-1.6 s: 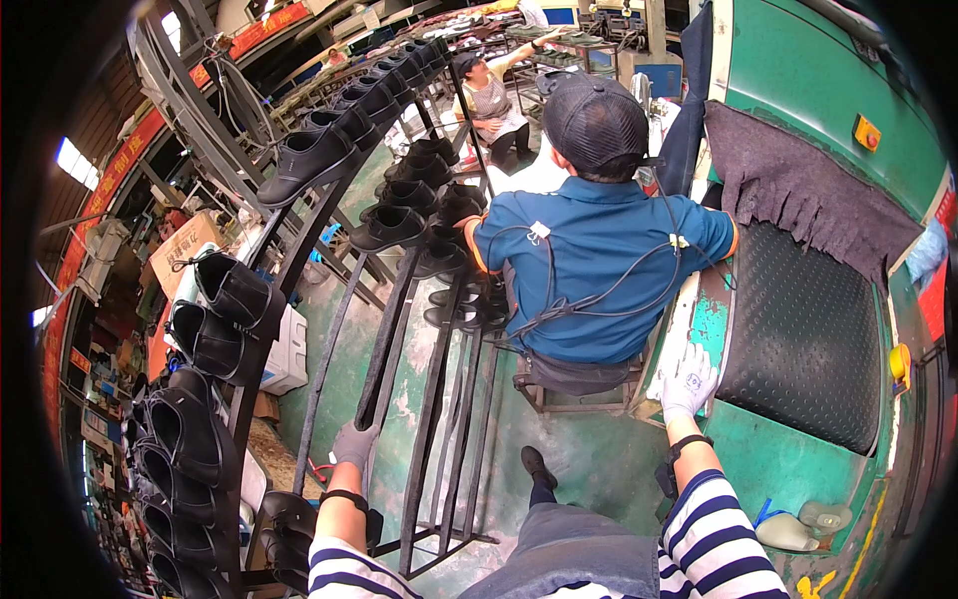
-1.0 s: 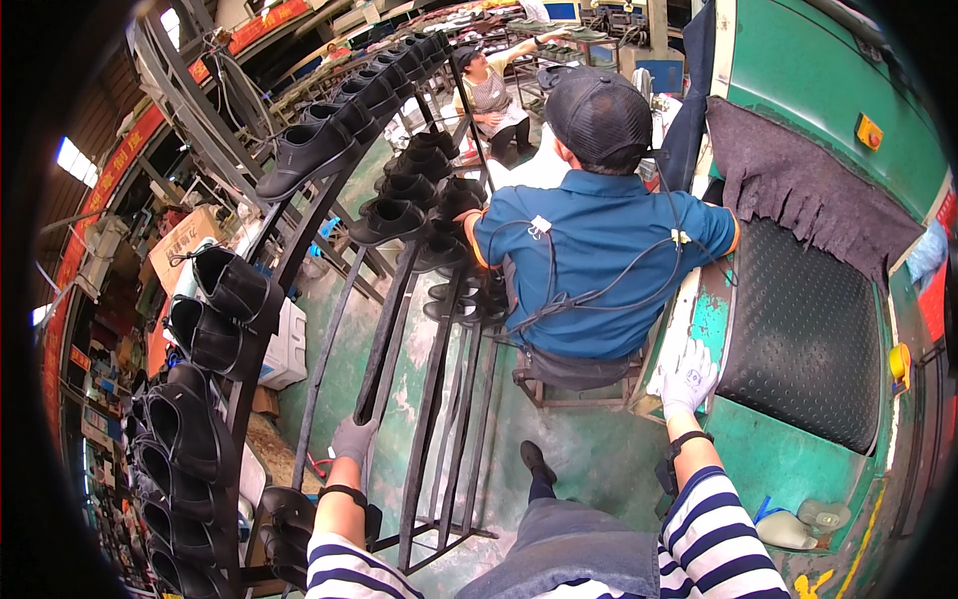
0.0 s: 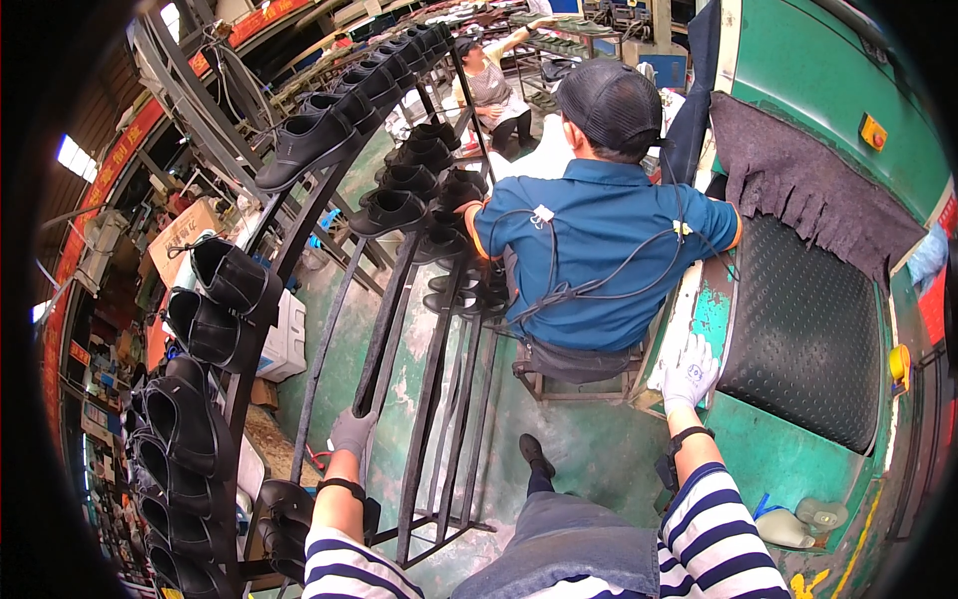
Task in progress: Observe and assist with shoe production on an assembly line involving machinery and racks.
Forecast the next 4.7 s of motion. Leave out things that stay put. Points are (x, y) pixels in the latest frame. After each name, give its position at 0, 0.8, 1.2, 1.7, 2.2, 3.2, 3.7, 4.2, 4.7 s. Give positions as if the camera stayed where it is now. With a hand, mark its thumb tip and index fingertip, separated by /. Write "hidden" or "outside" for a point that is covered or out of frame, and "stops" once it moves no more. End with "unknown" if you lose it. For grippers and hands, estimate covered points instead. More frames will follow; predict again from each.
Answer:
right hand: (676, 352)/(694, 337) (675, 353)/(693, 336) (675, 353)/(694, 334) (668, 357)/(680, 348) (671, 347)/(689, 333) (659, 351)/(674, 339) (680, 347)/(695, 331) stops

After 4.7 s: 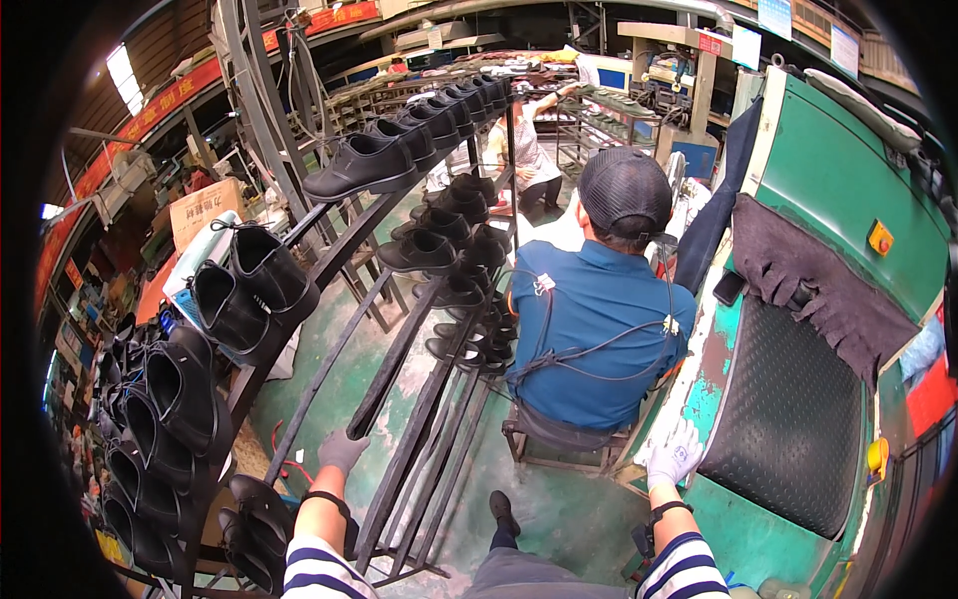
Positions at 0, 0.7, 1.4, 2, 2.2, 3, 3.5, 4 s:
left hand: (369, 441)/(351, 435) (370, 441)/(351, 439) (370, 442)/(353, 438) (368, 442)/(349, 437) (369, 441)/(350, 435) (371, 439)/(354, 435) (374, 441)/(349, 422) (470, 589)/(466, 585)
right hand: (670, 433)/(684, 420) (669, 433)/(685, 421) (671, 434)/(687, 423) (670, 433)/(685, 422) (671, 434)/(687, 422) (673, 435)/(691, 419) (676, 424)/(691, 414) (663, 467)/(669, 453)

